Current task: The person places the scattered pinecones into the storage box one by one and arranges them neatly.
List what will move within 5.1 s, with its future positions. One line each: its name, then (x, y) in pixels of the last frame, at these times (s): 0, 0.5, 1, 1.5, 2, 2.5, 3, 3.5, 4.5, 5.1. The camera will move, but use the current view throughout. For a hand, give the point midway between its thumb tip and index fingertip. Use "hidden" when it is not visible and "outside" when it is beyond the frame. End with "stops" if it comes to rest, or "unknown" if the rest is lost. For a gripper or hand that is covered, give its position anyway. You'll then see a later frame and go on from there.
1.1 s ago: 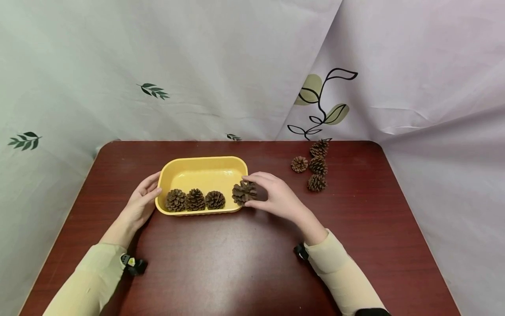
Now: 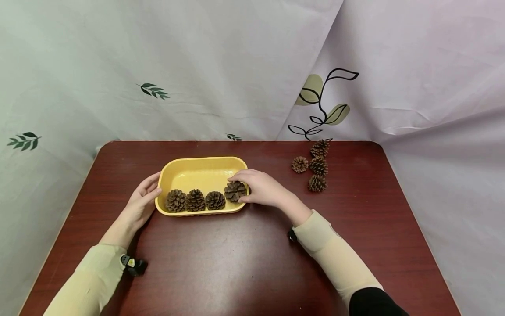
right hand: (229, 192) (228, 194) (228, 196) (225, 195) (239, 180) (275, 170) (302, 173) (316, 179) (319, 185) (319, 186)

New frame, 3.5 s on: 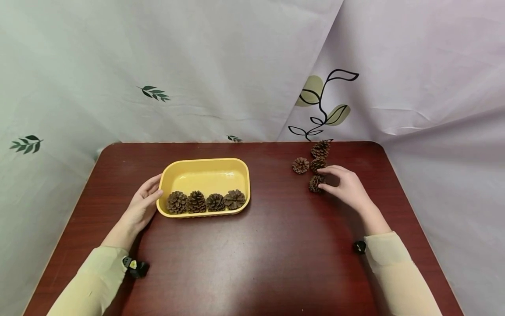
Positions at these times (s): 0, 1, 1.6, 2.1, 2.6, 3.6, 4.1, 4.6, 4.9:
brown pinecone: (317, 184) (318, 186) (319, 187) (318, 186) (306, 179) (262, 167) (241, 165) (218, 171) (206, 174)
right hand: (317, 179) (320, 186) (320, 187) (318, 184) (305, 179) (258, 165) (236, 163) (212, 170) (199, 173)

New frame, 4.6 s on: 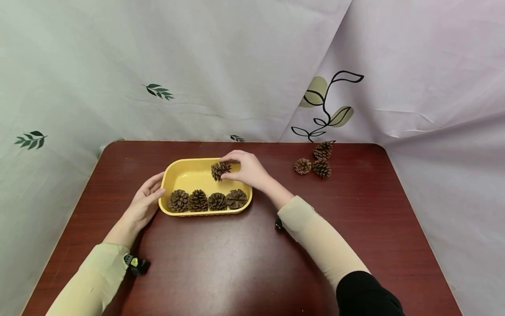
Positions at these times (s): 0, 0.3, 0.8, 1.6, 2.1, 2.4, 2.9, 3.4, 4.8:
brown pinecone: (221, 170) (209, 173) (195, 177) (188, 180) (187, 180) (186, 181) stops
right hand: (214, 169) (202, 172) (187, 177) (178, 181) (178, 180) (177, 179) (177, 179) (175, 177) (253, 152)

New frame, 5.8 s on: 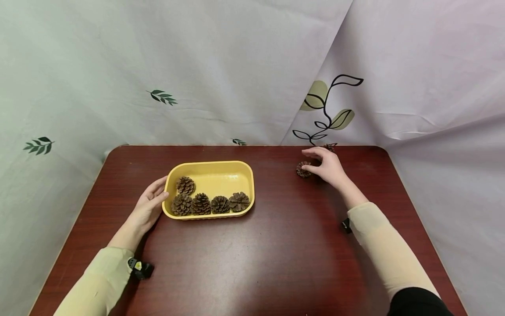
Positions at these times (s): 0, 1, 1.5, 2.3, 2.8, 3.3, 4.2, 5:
small round pinecone: (304, 169) (305, 169) (301, 166) (272, 159) (249, 157) (229, 165) (209, 180) (204, 185)
right hand: (300, 160) (302, 166) (299, 163) (268, 154) (245, 154) (223, 162) (200, 179) (193, 185)

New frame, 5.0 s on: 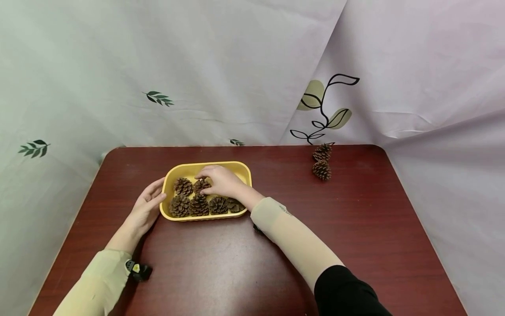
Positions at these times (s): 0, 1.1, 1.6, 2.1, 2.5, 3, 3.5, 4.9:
right hand: (191, 186) (243, 164) (277, 157) (303, 159) (317, 165) (326, 169) (326, 172) (323, 171)

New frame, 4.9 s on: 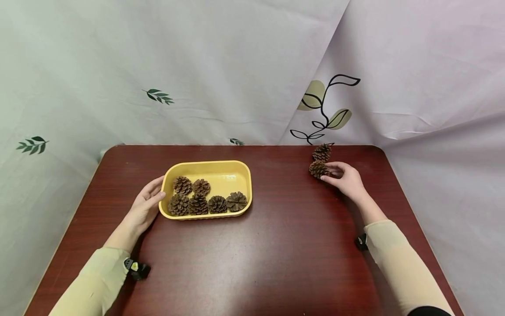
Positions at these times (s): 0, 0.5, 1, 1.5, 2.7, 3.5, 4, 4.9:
brown pinecone: (319, 169) (308, 168) (290, 166) (269, 163) (225, 179) (220, 187) stops
right hand: (322, 171) (311, 169) (293, 167) (271, 164) (221, 179) (215, 186) (211, 186) (227, 172)

